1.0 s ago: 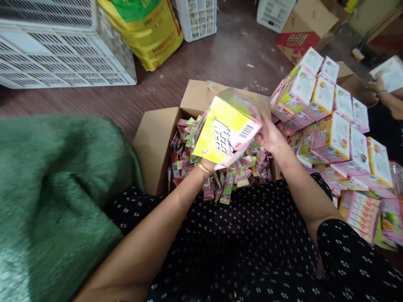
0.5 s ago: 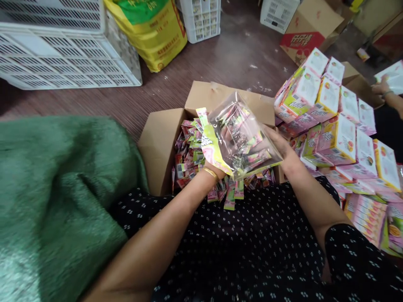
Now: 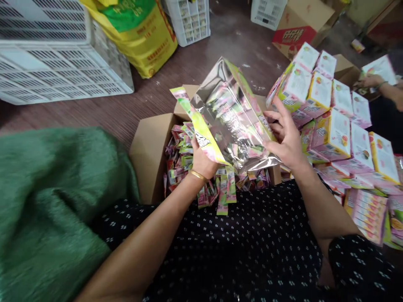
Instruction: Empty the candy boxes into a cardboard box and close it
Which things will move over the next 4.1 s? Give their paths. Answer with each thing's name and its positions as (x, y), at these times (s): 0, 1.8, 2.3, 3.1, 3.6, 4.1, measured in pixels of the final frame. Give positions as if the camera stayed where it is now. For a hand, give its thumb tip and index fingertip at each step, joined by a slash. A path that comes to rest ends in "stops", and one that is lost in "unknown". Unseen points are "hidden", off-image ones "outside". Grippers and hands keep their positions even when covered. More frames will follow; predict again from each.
green and pink candy box with shiny lining: (230, 117) (288, 85) (302, 88) (297, 93) (304, 104) (272, 95)
pile of small candy packets: (211, 168) (215, 155) (216, 156) (209, 162) (210, 157) (220, 164)
right hand: (260, 144)/(269, 101) (308, 131)/(319, 100) (303, 137)/(332, 107) (314, 125)/(332, 102) (321, 130)/(334, 104) (286, 138)/(301, 109)

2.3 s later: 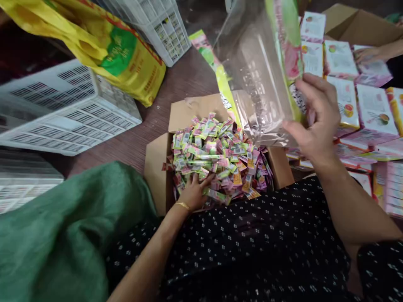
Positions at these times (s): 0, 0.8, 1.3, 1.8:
green and pink candy box with shiny lining: (259, 71) (260, 77) (277, 85) (235, 89)
pile of small candy packets: (217, 159) (213, 166) (212, 162) (223, 166)
left hand: (204, 196)/(210, 176) (248, 152)/(247, 147) (240, 179)/(243, 162) (232, 168)/(231, 155)
right hand: (283, 123)/(297, 83) (289, 107)/(303, 74) (305, 109)/(311, 74) (267, 128)/(269, 94)

